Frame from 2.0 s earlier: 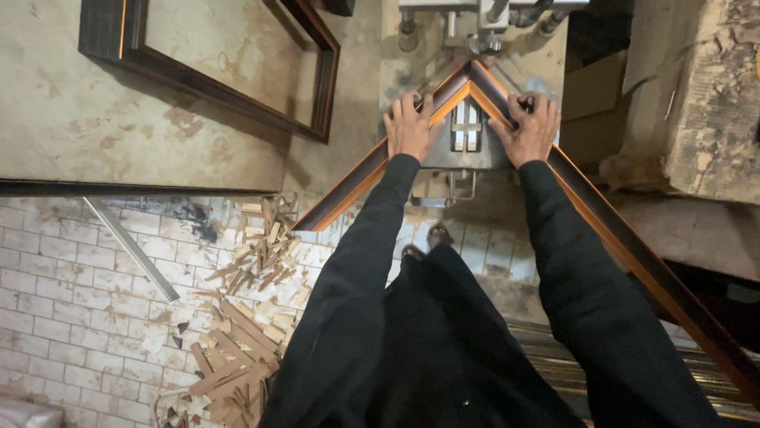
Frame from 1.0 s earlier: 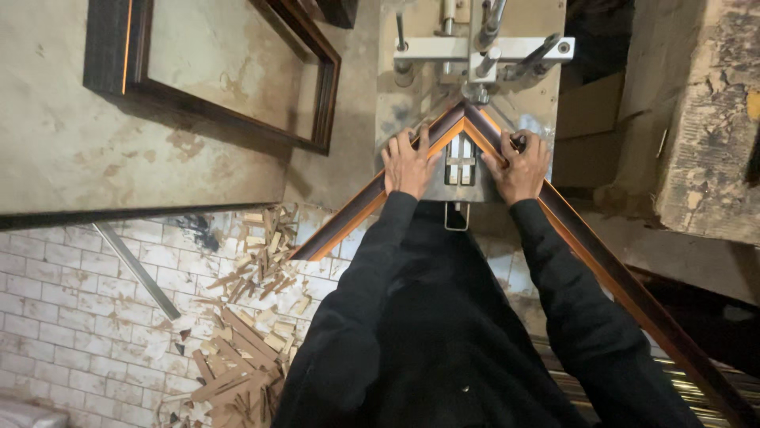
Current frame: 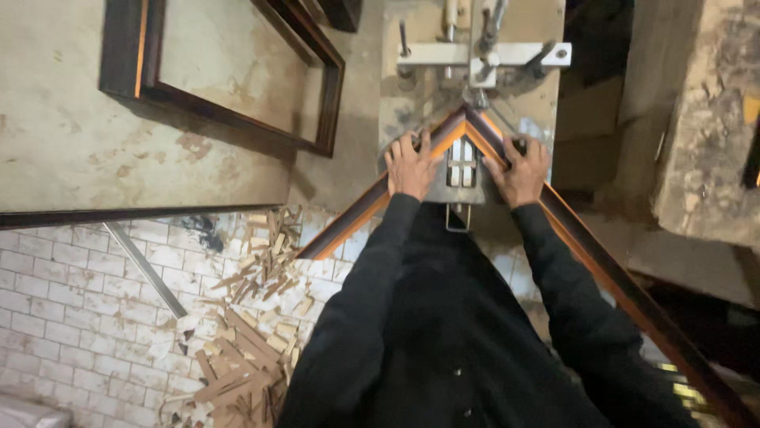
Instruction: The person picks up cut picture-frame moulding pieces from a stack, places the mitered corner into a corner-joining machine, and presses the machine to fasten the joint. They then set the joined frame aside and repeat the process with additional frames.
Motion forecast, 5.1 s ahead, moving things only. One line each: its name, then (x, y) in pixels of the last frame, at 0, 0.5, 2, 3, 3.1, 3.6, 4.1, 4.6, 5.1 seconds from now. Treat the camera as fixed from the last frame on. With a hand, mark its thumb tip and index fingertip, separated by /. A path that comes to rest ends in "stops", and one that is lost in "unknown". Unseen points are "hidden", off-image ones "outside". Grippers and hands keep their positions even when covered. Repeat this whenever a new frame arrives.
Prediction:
short brown and orange moulding: (380, 194) (382, 175) (390, 165) (390, 158) (388, 161) (401, 231) (560, 355) (638, 381) (688, 398)
long brown and orange moulding: (603, 262) (613, 256) (617, 253) (629, 256) (630, 258) (641, 338) outside outside (733, 414)
left hand: (441, 157)/(427, 126) (446, 135)/(432, 105) (392, 179)/(367, 160) (353, 221)/(333, 182) (346, 232)/(331, 190) (403, 284)/(376, 241) (551, 325)/(578, 317) (610, 358)/(640, 333) (518, 316)/(515, 286)
right hand: (484, 159)/(503, 134) (488, 141)/(508, 114) (488, 141)/(507, 116) (583, 243)/(626, 202) (607, 264)/(640, 230) (621, 332)/(644, 312) outside outside (723, 406)/(731, 405)

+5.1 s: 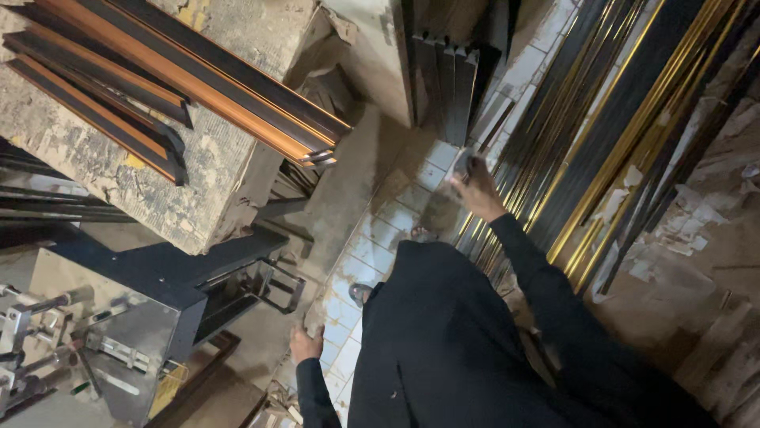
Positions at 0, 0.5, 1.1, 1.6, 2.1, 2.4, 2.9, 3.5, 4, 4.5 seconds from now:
short brown and orange moulding: (439, 202) (460, 166) (473, 125) (471, 116) (469, 116) (466, 117) hidden hidden hidden hidden
long brown and orange moulding: (463, 170) (487, 133) (493, 94) (489, 83) (491, 81) (489, 79) hidden hidden hidden hidden
short brown and orange moulding: hidden hidden hidden hidden hidden hidden hidden (78, 109) (91, 115) (153, 174)
long brown and orange moulding: hidden hidden hidden hidden hidden hidden hidden (205, 63) (177, 40) (172, 30)
left hand: (325, 317)/(301, 308) (331, 324)/(305, 309) (333, 347)/(306, 336) (334, 347)/(307, 338) (335, 352)/(309, 343) (332, 345)/(305, 338) (320, 320)/(289, 313) (182, 121)/(117, 134) (159, 132)/(150, 142) (232, 210)/(212, 207)
right hand: (450, 178)/(459, 166) (469, 141)/(475, 117) (474, 102)/(485, 67) (472, 88)/(481, 49) (466, 83)/(478, 43) (465, 92)/(474, 55) (479, 92)/(518, 45) (312, 154)/(314, 101) (315, 132)/(314, 83) (332, 137)/(331, 86)

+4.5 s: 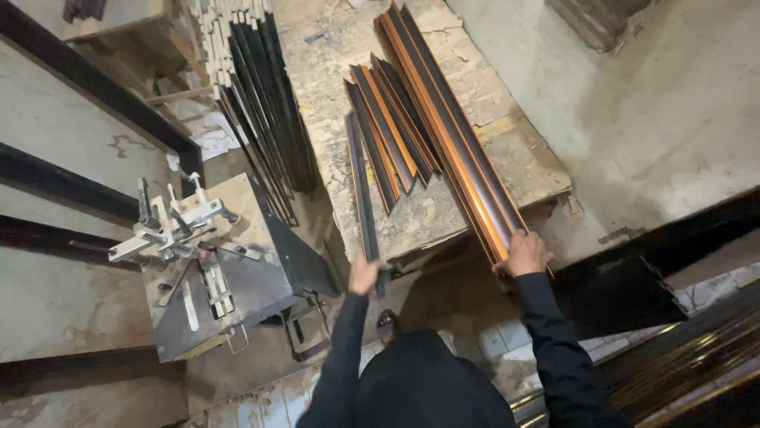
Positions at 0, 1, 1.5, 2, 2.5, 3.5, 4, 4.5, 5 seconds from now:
short brown and orange moulding: (362, 196) (345, 257) (341, 264) (336, 274) (282, 310) (186, 373) (178, 331) (180, 332) (180, 338)
long brown and orange moulding: (454, 137) (456, 146) (458, 146) (468, 186) (451, 150) (366, 319) (371, 308) (356, 281) (351, 293)
left hand: (384, 258)/(367, 243) (376, 335)/(354, 318) (372, 342)/(349, 326) (371, 353)/(346, 337) (353, 394)/(321, 389) outside/(156, 427) (177, 369)/(153, 352) (185, 360)/(162, 342) (218, 296)/(197, 276)
right hand: (494, 267)/(521, 237) (499, 276)/(529, 244) (500, 278)/(527, 248) (524, 343)/(533, 309) (446, 295)/(466, 259) (361, 336)/(352, 296) (342, 312)/(336, 278) (306, 283)/(298, 258) (250, 272)/(248, 246)

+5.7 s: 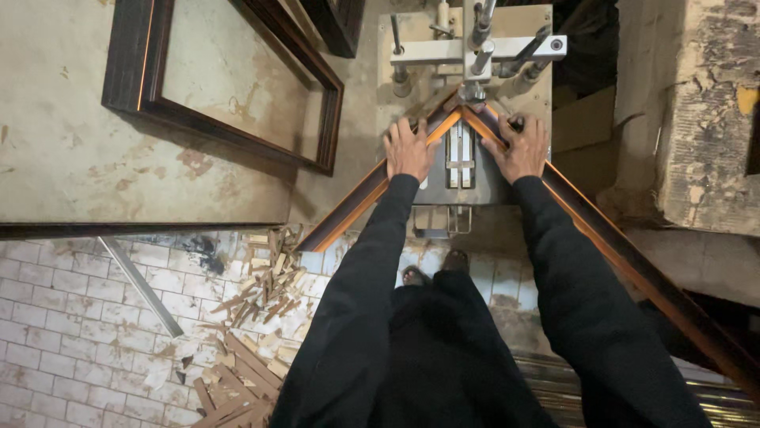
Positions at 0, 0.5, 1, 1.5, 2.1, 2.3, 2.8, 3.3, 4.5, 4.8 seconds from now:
short brown and orange moulding: (379, 182) (377, 198) (378, 198) (377, 203) (378, 201) (377, 201) (376, 200) (375, 180) (381, 179) (383, 178)
long brown and orange moulding: (606, 240) (601, 247) (606, 248) (602, 252) (603, 259) (599, 252) (602, 253) (610, 231) (607, 237) (615, 241)
left hand: (439, 144)/(422, 119) (438, 158)/(421, 136) (438, 158)/(421, 138) (438, 162)/(422, 138) (438, 162)/(422, 138) (437, 163)/(421, 139) (437, 162)/(421, 135) (439, 138)/(422, 116) (385, 189)/(366, 171) (386, 190)/(367, 172)
right hand: (481, 143)/(498, 117) (482, 157)/(497, 132) (482, 158)/(496, 133) (483, 162)/(497, 138) (483, 162)/(497, 138) (483, 163)/(497, 139) (486, 168)/(500, 138) (480, 136)/(496, 109) (482, 143)/(497, 118) (483, 142)/(499, 119)

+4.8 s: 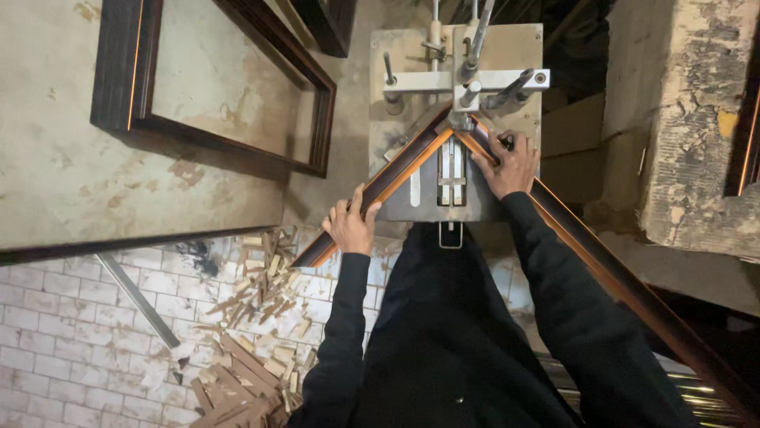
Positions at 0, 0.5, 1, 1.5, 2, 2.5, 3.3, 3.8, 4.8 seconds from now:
short brown and orange moulding: (376, 191) (374, 194) (383, 183) (409, 237) (560, 351) outside outside outside hidden
long brown and orange moulding: (601, 257) (604, 263) (619, 265) (659, 362) outside outside outside outside hidden
left hand: (380, 204)/(361, 186) (378, 206)/(360, 187) (345, 253)/(332, 214) (399, 306)/(381, 264) (582, 351)/(606, 348) (613, 380)/(643, 367) (543, 355)/(548, 329) (540, 356)/(542, 329) (613, 309)/(615, 278)
right hand: (475, 157)/(490, 134) (472, 158)/(487, 133) (597, 270)/(626, 243) (659, 364)/(678, 353) outside outside outside outside outside

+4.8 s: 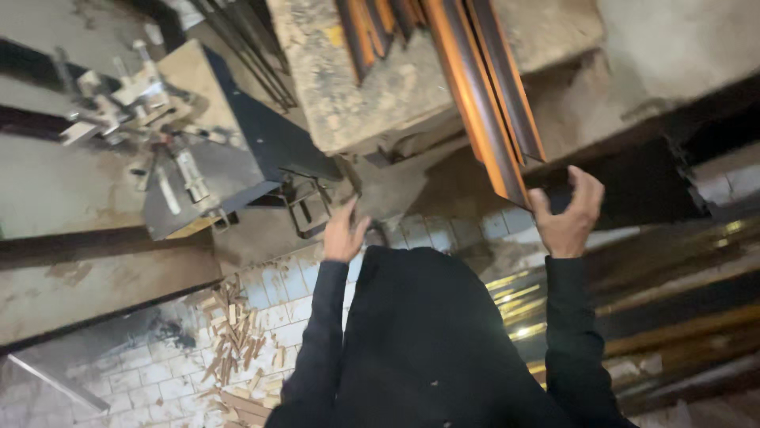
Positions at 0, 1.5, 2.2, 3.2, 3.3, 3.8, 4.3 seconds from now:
short brown and orange moulding: (350, 36) (300, 21) (222, 147) (172, 233) (174, 233) (194, 235) (172, 207)
long brown and orange moulding: (473, 89) (475, 45) (459, 6) (410, 82) (412, 116) (347, 195) (331, 175)
left hand: (370, 215)/(355, 191) (312, 75)/(334, 50) (334, 249)/(307, 221) (204, 311)/(171, 314) (199, 310)/(167, 311) (200, 297)/(168, 282) (175, 248)/(151, 234)
right hand: (539, 192)/(578, 171) (514, 229)/(540, 204) (447, 178)/(465, 149) (367, 94)/(404, 63) (375, 115)/(410, 88) (341, 209)/(324, 175) (306, 180)/(297, 151)

